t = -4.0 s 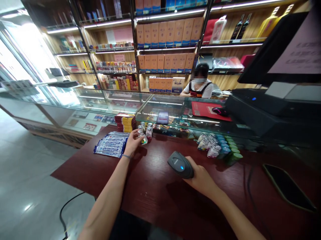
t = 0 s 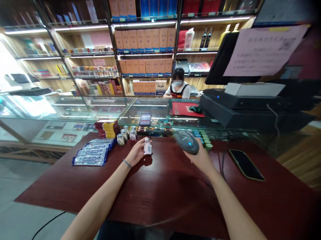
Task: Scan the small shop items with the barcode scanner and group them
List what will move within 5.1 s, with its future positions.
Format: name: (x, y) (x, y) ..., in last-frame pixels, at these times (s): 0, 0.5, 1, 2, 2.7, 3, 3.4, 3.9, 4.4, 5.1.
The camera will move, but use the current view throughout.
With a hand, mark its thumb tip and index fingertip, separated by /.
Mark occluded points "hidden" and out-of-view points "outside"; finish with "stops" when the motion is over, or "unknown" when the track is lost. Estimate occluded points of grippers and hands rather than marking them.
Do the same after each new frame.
gray handheld barcode scanner: (187, 141) (162, 163) (163, 162) (165, 160) (165, 160) (165, 159) (176, 148) (216, 135) (236, 133) (228, 134)
small clear jar of pink candy: (148, 147) (143, 147) (143, 147) (131, 138) (131, 138) (131, 137) (130, 139) stops
left hand: (147, 144)/(148, 138) (141, 144)/(144, 138) (141, 143)/(143, 138) (132, 141)/(130, 136) (132, 141)/(129, 133) (131, 140)/(128, 132) (133, 140)/(130, 134) (172, 144)/(170, 134) (188, 143)/(187, 133) (179, 142)/(178, 136)
right hand: (184, 151)/(188, 140) (166, 171)/(164, 157) (168, 170)/(165, 161) (168, 168)/(166, 159) (169, 169)/(167, 158) (168, 168)/(167, 158) (176, 158)/(177, 147) (206, 141)/(210, 142) (224, 138)/(226, 145) (217, 139)/(220, 145)

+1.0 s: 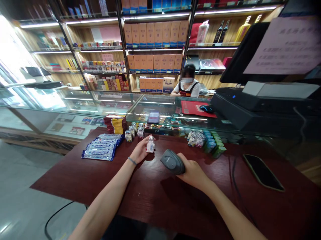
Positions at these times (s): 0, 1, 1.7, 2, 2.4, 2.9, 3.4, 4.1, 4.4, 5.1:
gray handheld barcode scanner: (173, 162) (174, 160) (174, 160) (175, 159) (187, 149) (234, 137) (259, 138) (249, 138) (226, 138) (171, 165)
small clear jar of pink candy: (151, 145) (139, 135) (139, 134) (138, 134) (138, 136) stops
small clear jar of yellowish candy: hidden hidden hidden hidden hidden (195, 140) (195, 138) (188, 141) (168, 142) (148, 146)
left hand: (150, 141)/(152, 135) (140, 138)/(138, 133) (140, 138)/(138, 130) (140, 137)/(136, 129) (142, 137)/(139, 130) (182, 144)/(181, 133) (198, 144)/(198, 133) (190, 143)/(189, 136) (167, 141)/(164, 134) (146, 143)/(146, 137)
right hand: (177, 171)/(175, 161) (178, 169)/(176, 159) (178, 169)/(176, 158) (178, 169)/(176, 158) (187, 159)/(188, 147) (222, 143)/(225, 145) (245, 142)/(245, 150) (235, 142)/(238, 149) (216, 144)/(220, 145) (176, 173)/(172, 154)

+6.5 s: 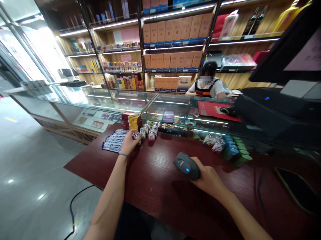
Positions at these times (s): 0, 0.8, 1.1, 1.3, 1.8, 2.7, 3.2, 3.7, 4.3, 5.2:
gray handheld barcode scanner: (187, 166) (186, 166) (186, 165) (189, 163) (193, 160) (222, 147) (267, 146) (269, 148) (228, 149) (188, 166)
small clear jar of pink candy: hidden hidden hidden hidden hidden hidden (224, 145) (220, 144) (177, 146) (163, 143)
left hand: (139, 138)/(138, 132) (140, 140)/(141, 133) (144, 138)/(141, 128) (145, 138)/(141, 128) (141, 140)/(141, 130) (154, 136)/(145, 125) (214, 151)/(213, 136) (219, 151)/(222, 142) (178, 147)/(175, 136) (162, 143)/(162, 134)
right hand: (192, 175)/(188, 163) (191, 174)/(187, 162) (192, 174)/(188, 162) (193, 172)/(191, 160) (195, 168)/(195, 158) (219, 157)/(223, 146) (254, 153)/(260, 148) (257, 153)/(263, 149) (222, 157)/(227, 148) (195, 177)/(193, 167)

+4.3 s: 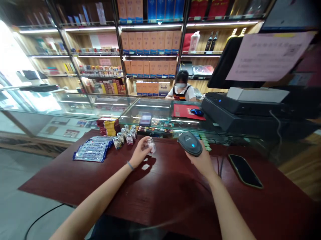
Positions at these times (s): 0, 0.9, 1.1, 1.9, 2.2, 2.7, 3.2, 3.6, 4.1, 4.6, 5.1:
gray handheld barcode scanner: (190, 143) (160, 164) (161, 163) (163, 160) (163, 160) (163, 161) (164, 160) (167, 157) (196, 141) (209, 139) (207, 140)
small clear jar of pink candy: (151, 146) (139, 145) (139, 146) (125, 144) stops
left hand: (152, 148)/(149, 138) (137, 145)/(138, 137) (137, 146)/(136, 135) (128, 146)/(125, 140) (128, 149)/(127, 140) (127, 148)/(126, 139) (128, 147)/(127, 138) (128, 146)/(125, 137) (155, 144)/(156, 136) (184, 142)/(182, 132) (183, 141)/(181, 134)
right hand: (186, 151)/(190, 143) (166, 173)/(164, 164) (167, 172)/(164, 161) (166, 169)/(165, 159) (166, 169)/(165, 159) (166, 168)/(165, 159) (167, 168)/(166, 158) (169, 165)/(168, 156) (192, 149)/(195, 140) (203, 146)/(208, 139) (202, 147)/(207, 140)

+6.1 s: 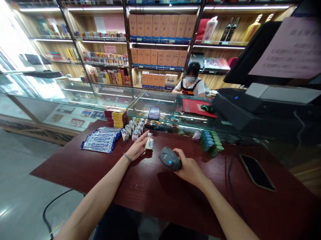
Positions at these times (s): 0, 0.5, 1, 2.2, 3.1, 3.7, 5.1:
gray handheld barcode scanner: (170, 159) (169, 162) (171, 159) (174, 156) (173, 157) (174, 155) (237, 139)
small clear jar of yellowish candy: (149, 142) (149, 141) (150, 143) (120, 140) stops
left hand: (148, 139)/(149, 131) (150, 143)/(150, 135) (149, 141)/(150, 133) (127, 144)/(123, 138) (124, 140)/(120, 134) (125, 140)/(119, 130) (201, 138)/(201, 130)
right hand: (174, 167)/(173, 153) (175, 171)/(173, 163) (176, 168)/(174, 157) (177, 164)/(176, 155) (177, 165)/(175, 155) (177, 164)/(176, 154) (227, 144)/(232, 142)

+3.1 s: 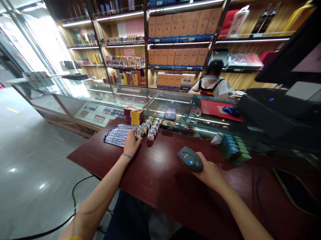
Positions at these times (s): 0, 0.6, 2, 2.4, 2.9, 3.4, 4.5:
gray handheld barcode scanner: (190, 159) (191, 158) (273, 148) (267, 148) (220, 147) (189, 161) (196, 157)
small clear jar of pink candy: (217, 140) (217, 140) (223, 140) (217, 138) (180, 142) (171, 142) (168, 139)
left hand: (140, 138)/(138, 131) (142, 138)/(138, 128) (222, 143)/(223, 135) (218, 142)/(216, 135) (179, 139)/(177, 130) (170, 139)/(171, 132) (170, 141)/(166, 132)
right hand: (193, 168)/(192, 158) (194, 167)/(193, 157) (258, 152)/(265, 151) (254, 152)/(261, 151) (217, 157)/(222, 149) (194, 171)/(192, 157) (198, 167)/(198, 156)

